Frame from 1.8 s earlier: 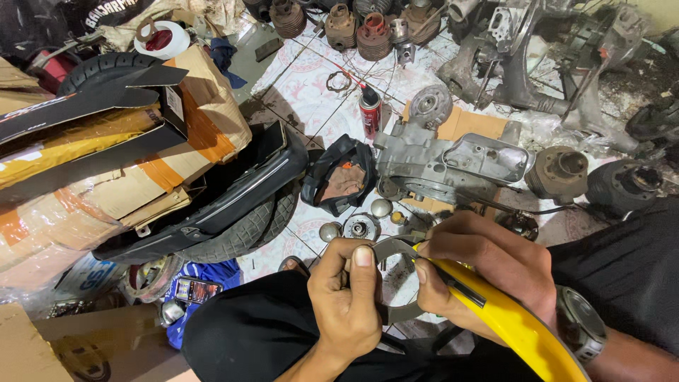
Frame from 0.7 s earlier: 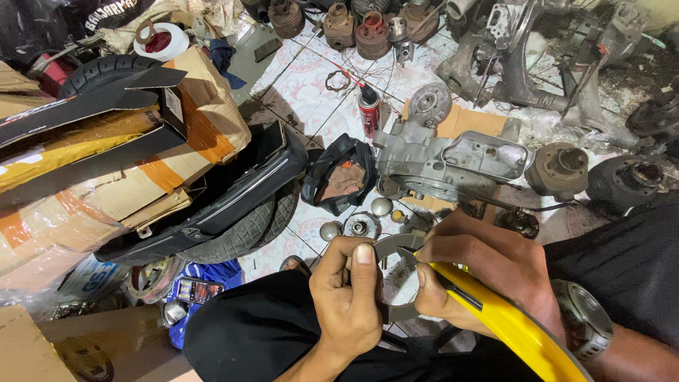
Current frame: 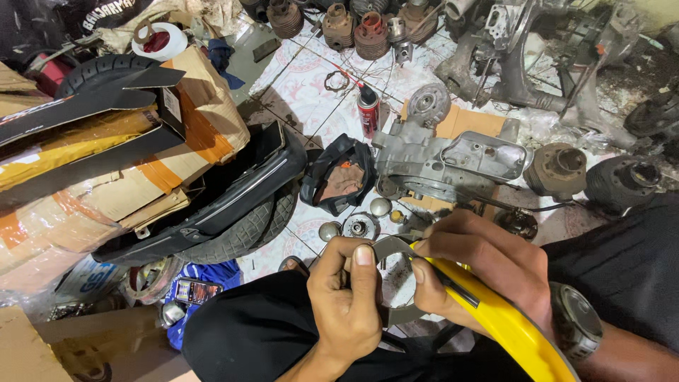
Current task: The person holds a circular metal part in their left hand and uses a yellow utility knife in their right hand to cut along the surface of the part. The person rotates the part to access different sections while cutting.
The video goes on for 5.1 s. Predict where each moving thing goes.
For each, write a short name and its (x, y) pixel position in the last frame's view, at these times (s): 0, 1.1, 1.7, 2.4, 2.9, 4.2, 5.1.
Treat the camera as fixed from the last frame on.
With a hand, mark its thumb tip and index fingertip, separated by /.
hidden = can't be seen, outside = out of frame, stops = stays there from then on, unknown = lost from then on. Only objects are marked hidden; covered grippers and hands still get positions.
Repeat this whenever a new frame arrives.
yellow utility knife: (501, 319) (497, 324) (519, 314) (512, 316) (510, 320) (535, 300) (543, 298)
right hand: (414, 267)/(424, 251) (412, 267)/(421, 258) (419, 257)/(430, 254) (416, 266)/(424, 251) (421, 262)/(424, 252) (427, 250)/(435, 245) (430, 245)/(441, 248)

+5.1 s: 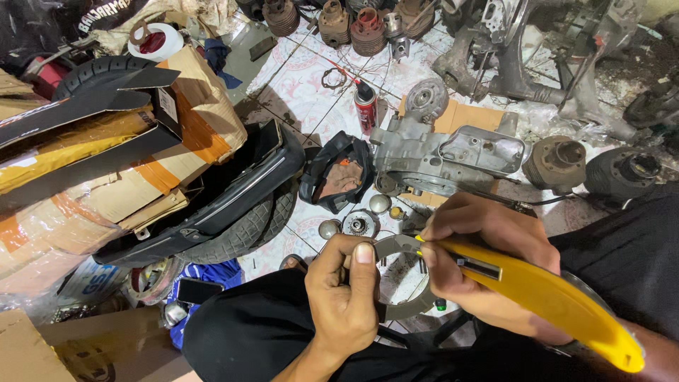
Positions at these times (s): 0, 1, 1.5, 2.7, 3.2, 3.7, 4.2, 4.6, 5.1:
yellow utility knife: (536, 291) (527, 298) (524, 299) (512, 311) (508, 318) (511, 312) (507, 315) (509, 318) (503, 313)
right hand: (424, 239)/(434, 242) (421, 244)/(432, 241) (420, 245)/(432, 244) (414, 259)/(428, 252) (415, 266)/(424, 256) (413, 260)/(425, 250) (412, 260)/(421, 251) (411, 267)/(420, 257) (408, 260)/(421, 252)

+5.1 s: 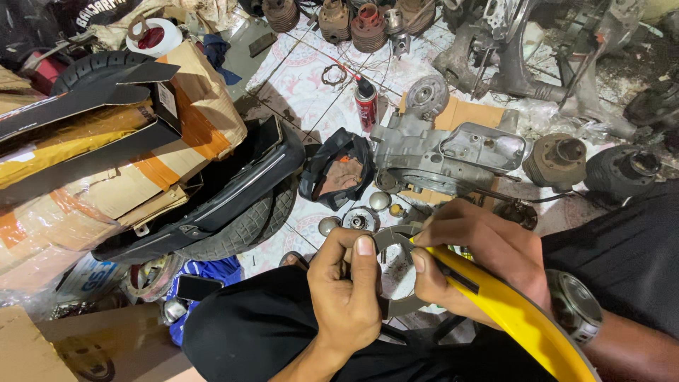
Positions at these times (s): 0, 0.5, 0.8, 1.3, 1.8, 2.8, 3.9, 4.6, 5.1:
gray metal clutch ring: (396, 271) (395, 270) (396, 270) (397, 270) (402, 274) (387, 269) (385, 272) stops
yellow utility knife: (508, 308) (511, 309) (520, 305) (513, 305) (543, 262) (499, 224) (486, 190) (490, 203) (479, 227)
left hand: (365, 243)/(371, 263) (364, 242)/(371, 262) (364, 243)/(371, 263) (366, 242)/(372, 262) (375, 238)/(383, 257) (355, 223)/(350, 262) (373, 229)/(367, 262) (373, 228)/(373, 254) (373, 227)/(373, 253)
right hand: (412, 254)/(425, 247) (416, 260)/(425, 250) (418, 249)/(431, 249) (417, 254)/(426, 245) (441, 239)/(443, 230) (418, 206)/(438, 189) (430, 230)/(427, 199) (427, 236)/(424, 215) (422, 249)/(424, 216)

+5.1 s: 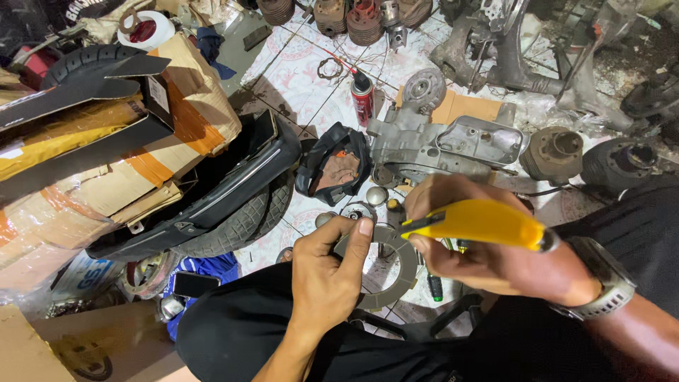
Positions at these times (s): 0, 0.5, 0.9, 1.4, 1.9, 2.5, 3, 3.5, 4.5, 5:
yellow utility knife: (474, 221) (471, 231) (475, 220) (472, 221) (466, 220) (475, 206) (482, 204) (474, 231) (488, 239) (487, 246)
right hand: (416, 244)/(418, 211) (411, 256)/(416, 235) (439, 232)/(426, 214) (409, 249)/(412, 227) (410, 247)/(411, 225) (418, 243)/(421, 222) (423, 240)/(425, 219) (414, 249)/(418, 233) (421, 256)/(422, 239) (428, 247)/(428, 241)

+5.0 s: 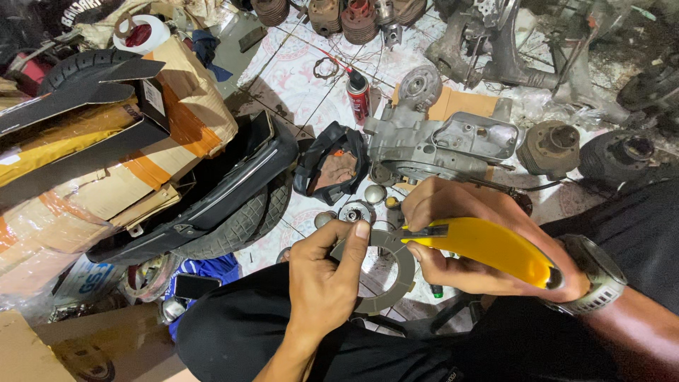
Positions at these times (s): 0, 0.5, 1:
yellow utility knife: (481, 241) (479, 209) (476, 228)
right hand: (423, 243)/(422, 237) (422, 243)/(415, 217) (409, 250)/(419, 239)

